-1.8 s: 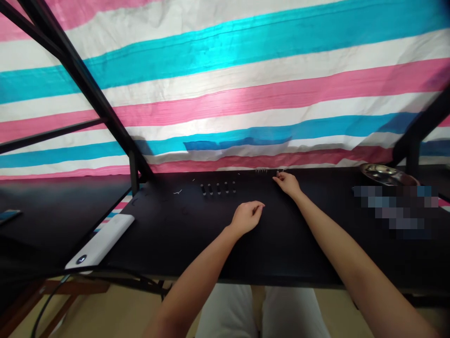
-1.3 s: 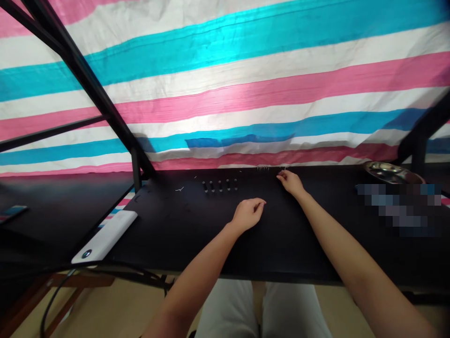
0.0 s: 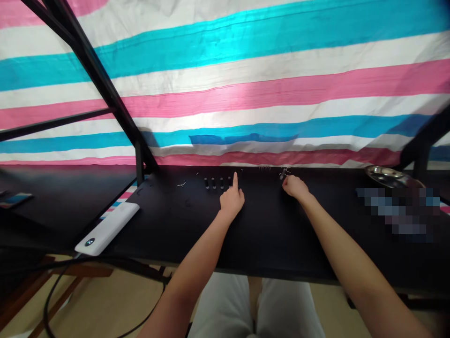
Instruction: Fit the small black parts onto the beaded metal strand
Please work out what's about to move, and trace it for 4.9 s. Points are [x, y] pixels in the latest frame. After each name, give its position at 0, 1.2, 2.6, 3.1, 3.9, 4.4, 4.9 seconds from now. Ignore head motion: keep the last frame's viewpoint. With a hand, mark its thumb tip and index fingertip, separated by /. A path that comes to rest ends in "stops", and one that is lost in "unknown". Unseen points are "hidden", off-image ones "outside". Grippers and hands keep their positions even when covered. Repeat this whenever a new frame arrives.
small black part with silver tip: hidden [258, 186] [280, 177] [280, 177] [283, 177] stops
small black part with silver tip: [229, 181] [229, 181] [229, 181] [229, 181] [229, 181] [238, 183] [247, 184]
left hand: [240, 191]/[235, 174] [254, 189]/[251, 188] [259, 196]/[259, 198] [260, 199]/[261, 201] [260, 201]/[262, 203] [238, 190]/[229, 174] [240, 186]/[240, 183]
right hand: [285, 186]/[283, 186] [269, 184]/[266, 184] [278, 178]/[278, 181] [277, 179]/[278, 181] [281, 181]/[282, 181] [285, 189]/[287, 188] [266, 187]/[265, 188]

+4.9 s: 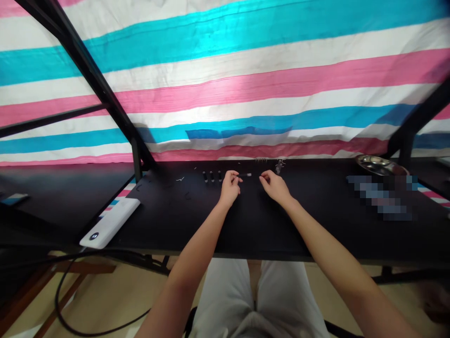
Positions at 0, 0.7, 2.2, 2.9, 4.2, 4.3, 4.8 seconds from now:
small black part with silver tip: [244, 176] [255, 175] [277, 171] [276, 170] [279, 172] stops
left hand: [237, 178]/[237, 175] [246, 177]/[242, 176] [254, 191]/[257, 188] [255, 193]/[258, 190] [255, 193]/[259, 193] [255, 193]/[259, 194] [233, 180]/[219, 164]
right hand: [262, 178]/[262, 179] [267, 171]/[266, 173] [273, 175]/[274, 176] [272, 174]/[273, 175] [277, 177]/[280, 176] [276, 178]/[282, 178] [268, 183]/[270, 185]

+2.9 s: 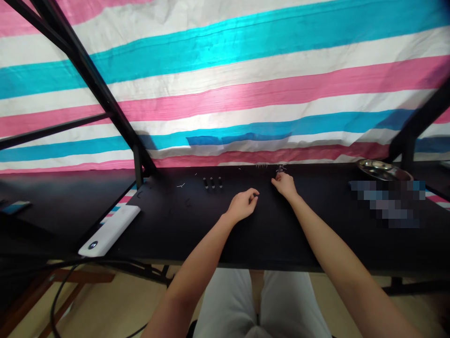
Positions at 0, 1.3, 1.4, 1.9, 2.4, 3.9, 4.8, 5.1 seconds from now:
small black part with silver tip: [220, 182] [220, 182] [220, 182] [228, 183] [235, 183] [255, 181] [253, 188] [254, 192]
left hand: [256, 199]/[259, 196] [257, 199]/[260, 200] [256, 200]/[260, 200] [234, 187]/[219, 170] [233, 183]/[234, 181] [250, 185]/[247, 184] [254, 188]/[252, 187] [249, 183]/[253, 186]
right hand: [273, 179]/[275, 181] [278, 182]/[281, 182] [278, 184]/[283, 183] [270, 189]/[272, 191] [263, 188]/[261, 185] [263, 181]/[261, 181] [254, 192]/[254, 192] [252, 196]/[253, 195]

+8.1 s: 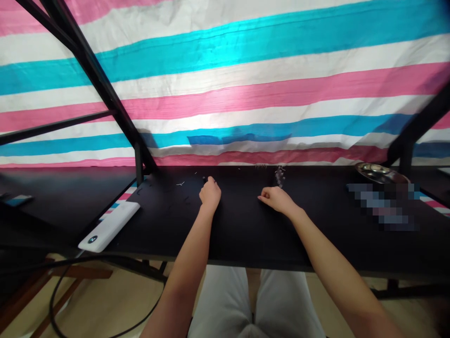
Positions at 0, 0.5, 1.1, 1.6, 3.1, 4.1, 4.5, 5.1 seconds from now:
small black part with silver tip: [211, 180] [249, 188] [252, 186] [252, 185] [254, 184] [274, 185] [275, 184] [281, 186]
left hand: [217, 184]/[215, 180] [252, 190]/[248, 187] [250, 185]/[246, 185] [248, 185]/[247, 189] [251, 186]/[248, 185] [254, 197]/[256, 196] [254, 198]/[257, 199] [254, 199]/[256, 200]
right hand: [260, 197]/[263, 200] [257, 183]/[254, 184] [259, 182]/[256, 184] [259, 182]/[257, 184] [261, 187]/[257, 183] [270, 187]/[272, 190] [271, 187]/[273, 189] [278, 190]/[280, 192]

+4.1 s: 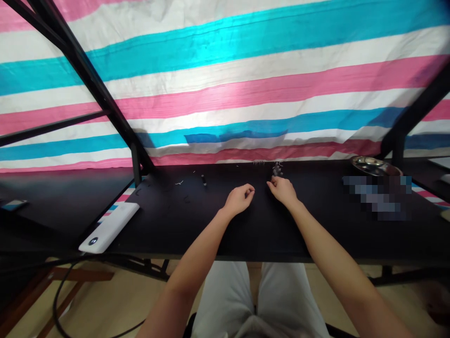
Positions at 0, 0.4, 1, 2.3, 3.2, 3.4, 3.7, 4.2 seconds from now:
small black part with silver tip: [203, 180] [203, 180] [203, 180] [204, 181] [247, 181] [251, 182] [252, 177] [250, 184]
left hand: [253, 193]/[255, 192] [252, 194]/[256, 195] [253, 195]/[255, 196] [210, 176]/[193, 181] [240, 176]/[241, 179] [248, 180]/[248, 181] [239, 176]/[238, 179] [252, 184]/[249, 186]
right hand: [268, 183]/[270, 185] [269, 182]/[271, 184] [276, 185]/[278, 188] [269, 185]/[275, 193] [257, 182]/[256, 181] [256, 182]/[255, 181] [263, 177]/[262, 177] [252, 190]/[252, 190]

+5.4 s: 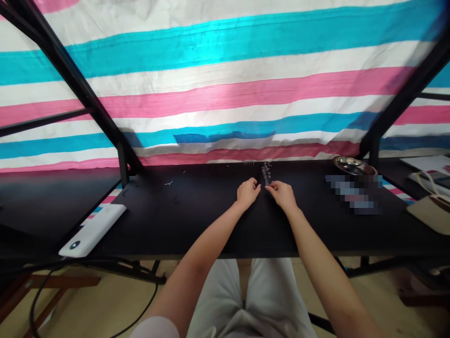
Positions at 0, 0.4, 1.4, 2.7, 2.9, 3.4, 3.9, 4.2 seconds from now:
left hand: [260, 186]/[258, 186] [260, 189]/[255, 188] [250, 193]/[249, 184] [247, 187]/[246, 184] [248, 188]/[249, 184] [251, 193]/[251, 190] [251, 190]/[249, 189] [245, 196]/[243, 195]
right hand: [267, 186]/[269, 188] [265, 189]/[268, 189] [268, 193]/[271, 192] [259, 193]/[258, 194] [261, 192]/[259, 193] [259, 193]/[258, 185] [255, 195]/[253, 191] [249, 201]/[243, 194]

